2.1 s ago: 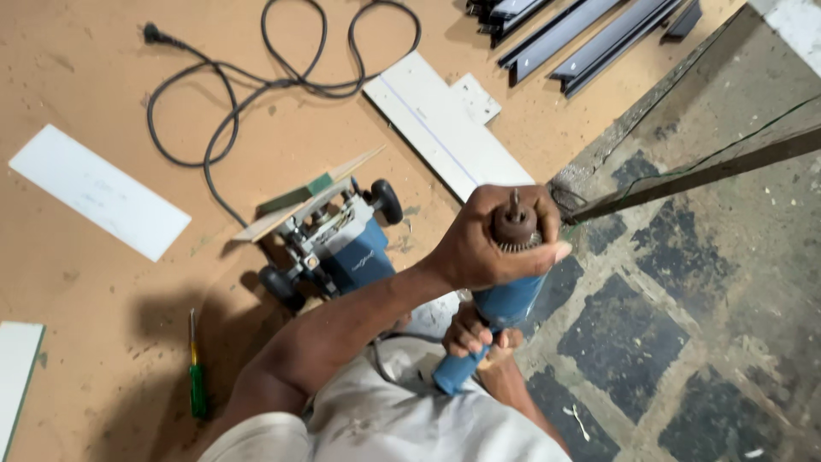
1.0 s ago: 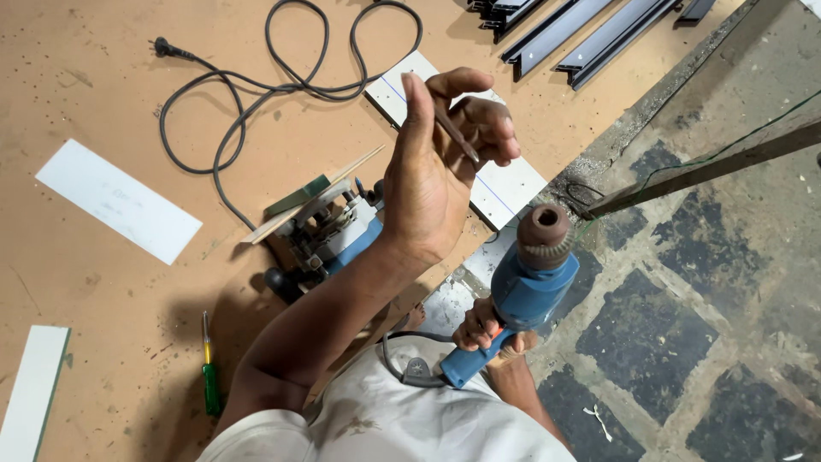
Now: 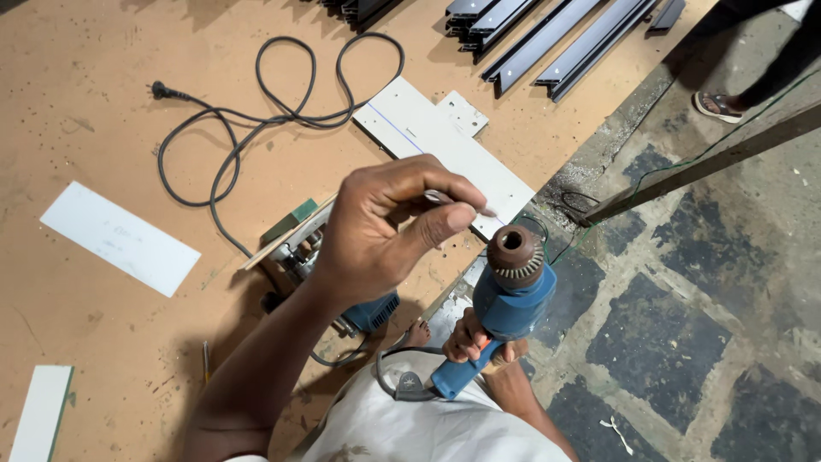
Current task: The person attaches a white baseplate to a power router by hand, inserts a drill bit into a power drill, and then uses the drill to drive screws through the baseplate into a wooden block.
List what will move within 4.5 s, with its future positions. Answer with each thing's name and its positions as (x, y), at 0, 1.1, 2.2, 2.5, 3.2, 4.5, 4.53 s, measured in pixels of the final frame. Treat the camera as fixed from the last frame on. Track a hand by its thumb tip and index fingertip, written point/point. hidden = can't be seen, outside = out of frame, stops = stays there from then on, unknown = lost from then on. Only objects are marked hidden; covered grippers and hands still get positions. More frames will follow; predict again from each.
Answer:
blue power drill: (511, 304) (496, 312) (487, 301) (488, 298) (495, 306) (554, 301) (558, 301)
metal screwdriver bit: (459, 204) hidden hidden (471, 217) (488, 215) (588, 222) (593, 224)
left hand: (466, 215)/(475, 209) (450, 182)/(472, 245) (462, 179)/(487, 234) (474, 252)/(500, 193) (527, 281)/(538, 239) (405, 170)/(385, 155) (396, 172)/(375, 156)
right hand: (512, 361)/(485, 344) (501, 365)/(462, 333) (494, 352)/(458, 328) (495, 354)/(469, 341) (504, 362)/(478, 344) (549, 342)/(525, 303) (552, 344)/(529, 304)

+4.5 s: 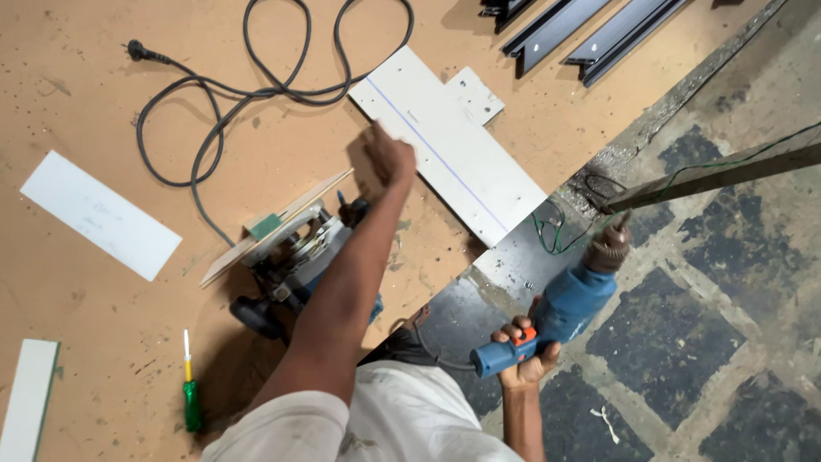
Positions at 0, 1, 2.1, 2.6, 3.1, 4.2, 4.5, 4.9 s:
blue power drill: (571, 303) (549, 316) (476, 342) (469, 329) (442, 344) (474, 366) (468, 360) (464, 354)
blue router with white baseplate: (303, 257) (303, 257) (303, 257) (303, 257) (303, 257) (312, 245) (313, 239) (308, 238)
metal screwdriver bit: (623, 219) (562, 248) hidden (421, 222) (386, 255) (492, 337) (493, 333) (482, 324)
small silver screw: hidden hidden (354, 260) (322, 239) (322, 250) (492, 331) (494, 330) (483, 319)
left hand: (400, 141)/(377, 122) (465, 120)/(465, 126) (343, 273)/(374, 251) (313, 253)/(346, 243) (317, 258)/(349, 250) (323, 216)/(330, 226) (320, 222)/(323, 231) (318, 221)/(316, 230)
right hand: (558, 351)/(538, 301) (545, 363)/(509, 324) (479, 399)/(447, 339) (471, 392)/(446, 332) (452, 396)/(432, 348) (484, 406)/(461, 349) (481, 401)/(460, 337) (473, 397)/(456, 337)

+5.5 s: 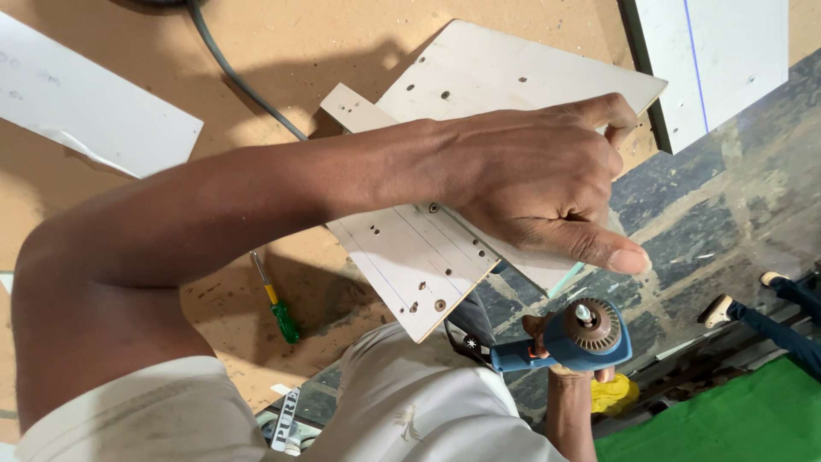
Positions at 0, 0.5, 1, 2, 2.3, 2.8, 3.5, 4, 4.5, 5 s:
blue power drill: (581, 339) (569, 335) (562, 329) (519, 293) (489, 255) (471, 230) (473, 231) (462, 237) (469, 235) (476, 238)
blue router with white baseplate: (468, 180) (475, 185) (477, 184) (562, 176) (620, 191) (606, 200) (618, 197) (605, 204) (613, 213) (614, 216)
metal screwdriver bit: (586, 317) (569, 309) (555, 278) (454, 263) (371, 229) (324, 215) (343, 225) (327, 246) (335, 242) (355, 242)
small silver screw: (582, 311) (564, 300) (549, 264) (391, 233) (347, 224) (292, 212) hidden hidden hidden hidden
left hand: (617, 279)/(519, 227) (624, 286)/(526, 236) (621, 261)/(518, 216) (601, 233)/(524, 203) (581, 227)/(515, 187) (581, 239)/(528, 196) (585, 275)/(519, 221) (576, 286)/(513, 239) stops
right hand: (599, 386)/(591, 312) (575, 374)/(568, 306) (557, 366)/(556, 300) (535, 322)/(532, 277) (512, 286)/(508, 248) (495, 259)/(488, 227) (490, 259)/(475, 208) (482, 267)/(475, 215) (487, 264)/(477, 209) (493, 268)/(493, 216)

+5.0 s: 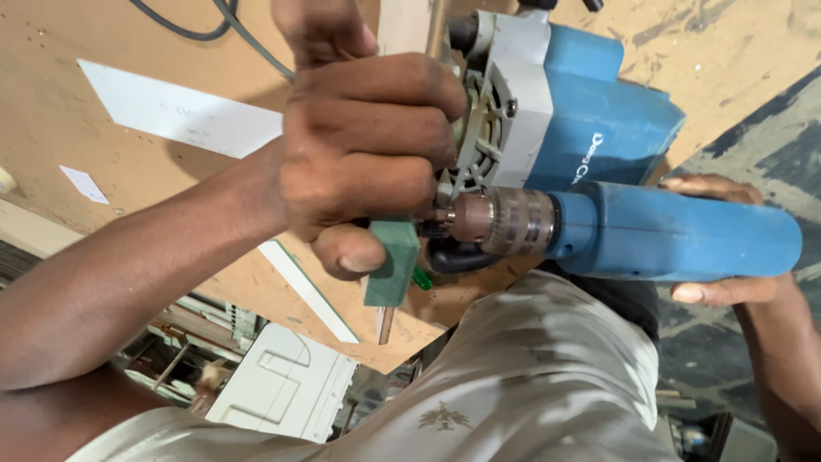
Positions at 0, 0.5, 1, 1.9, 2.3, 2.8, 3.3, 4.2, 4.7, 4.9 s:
blue power drill: (644, 232) (633, 227) (662, 229) (774, 343) (718, 234) (665, 247) (643, 232) (645, 239) (641, 239) (637, 239)
blue router with white baseplate: (513, 115) (519, 112) (470, 103) (411, 112) (260, 51) (295, 65) (288, 66) (294, 68) (288, 66) (284, 66)
metal screwdriver bit: (443, 216) (440, 210) (480, 206) hidden hidden hidden hidden hidden hidden hidden
left hand: (366, 243)/(390, 184) (382, 229)/(400, 175) (387, 202)/(408, 172) (437, 251)/(485, 171) (349, 202)/(243, 36) (361, 165)/(287, 73) (361, 162)/(273, 74) (354, 145)/(286, 63) (350, 153)/(273, 64) (349, 164)/(271, 70)
right hand: (684, 289)/(682, 196) (682, 287)/(670, 194) (715, 293)/(684, 210) outside/(793, 233) (761, 329)/(706, 225) (696, 321)/(632, 251) (691, 291)/(622, 229) (693, 283)/(614, 225) (689, 299)/(615, 227) (684, 301)/(612, 221)

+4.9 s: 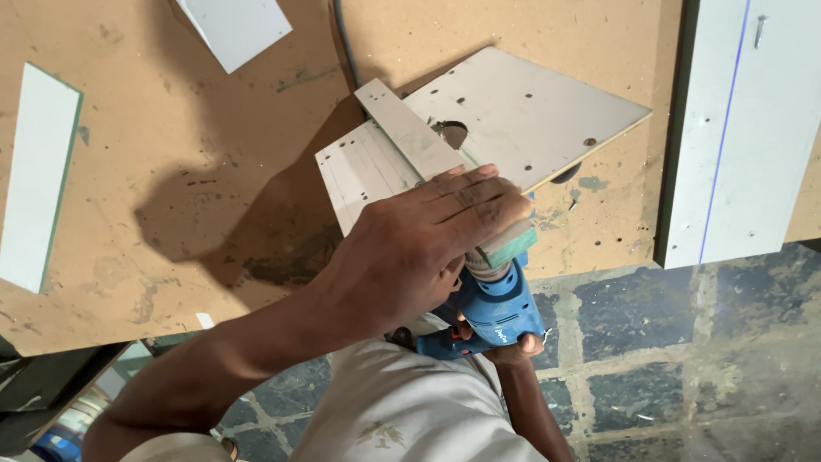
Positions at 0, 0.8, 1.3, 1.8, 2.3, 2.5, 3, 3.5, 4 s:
blue power drill: (495, 305) (498, 309) (503, 310) (499, 307) (505, 307) (499, 303) (503, 312) (508, 325) (711, 315)
blue router with white baseplate: (462, 148) (475, 154) (473, 152) (467, 149) (473, 150) (470, 150) (449, 158) (435, 169) (447, 169)
left hand: (464, 247)/(524, 195) (474, 248)/(526, 203) (475, 253)/(518, 207) (469, 245)/(513, 201) (464, 238)/(514, 200) (463, 228)/(505, 197) (477, 251)/(508, 214) (454, 277)/(498, 202) (401, 219)/(381, 109)
right hand: (523, 348)/(472, 286) (527, 346)/(478, 271) (532, 343)/(479, 268) (528, 343)/(477, 274) (526, 347)/(474, 285) (524, 342)/(475, 299) (532, 349)/(488, 271) (524, 353)/(518, 264) (718, 361)/(693, 302)

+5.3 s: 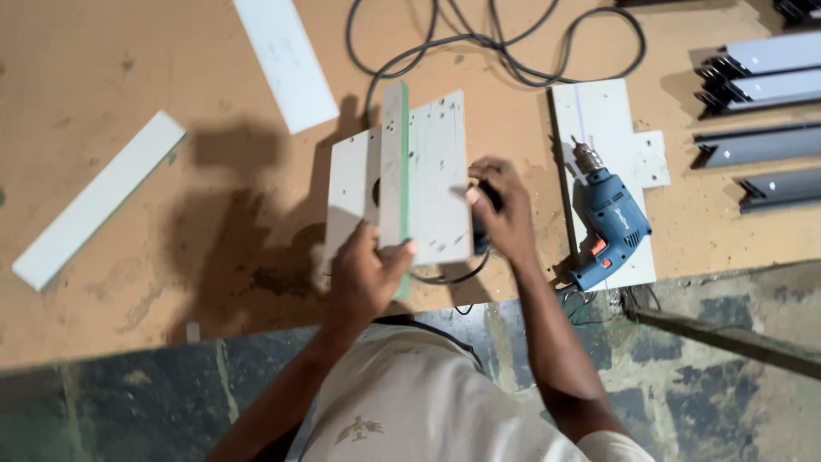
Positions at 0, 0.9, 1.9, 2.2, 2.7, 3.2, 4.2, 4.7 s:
blue power drill: (612, 218) (612, 218) (612, 218) (612, 218) (612, 218) (667, 216) outside (584, 410)
blue router with white baseplate: (408, 190) (444, 209) (410, 215) (414, 199) (412, 209) (495, 208) stops
metal screwdriver bit: (575, 141) (575, 141) hidden hidden hidden hidden (624, 284) (510, 259)
left hand: (412, 244)/(386, 236) (373, 227)/(377, 218) (340, 213)/(346, 202) (340, 188)/(342, 173) (330, 180)/(334, 177) (459, 257)/(450, 248) (549, 273)/(547, 252) (479, 251)/(473, 225)
right hand: (470, 193)/(473, 171) (515, 194)/(518, 200) (473, 212)/(476, 209) (471, 197)/(481, 187) (518, 206)/(520, 199) (612, 254)/(647, 251) (499, 407)/(485, 352) (464, 385)/(435, 332)

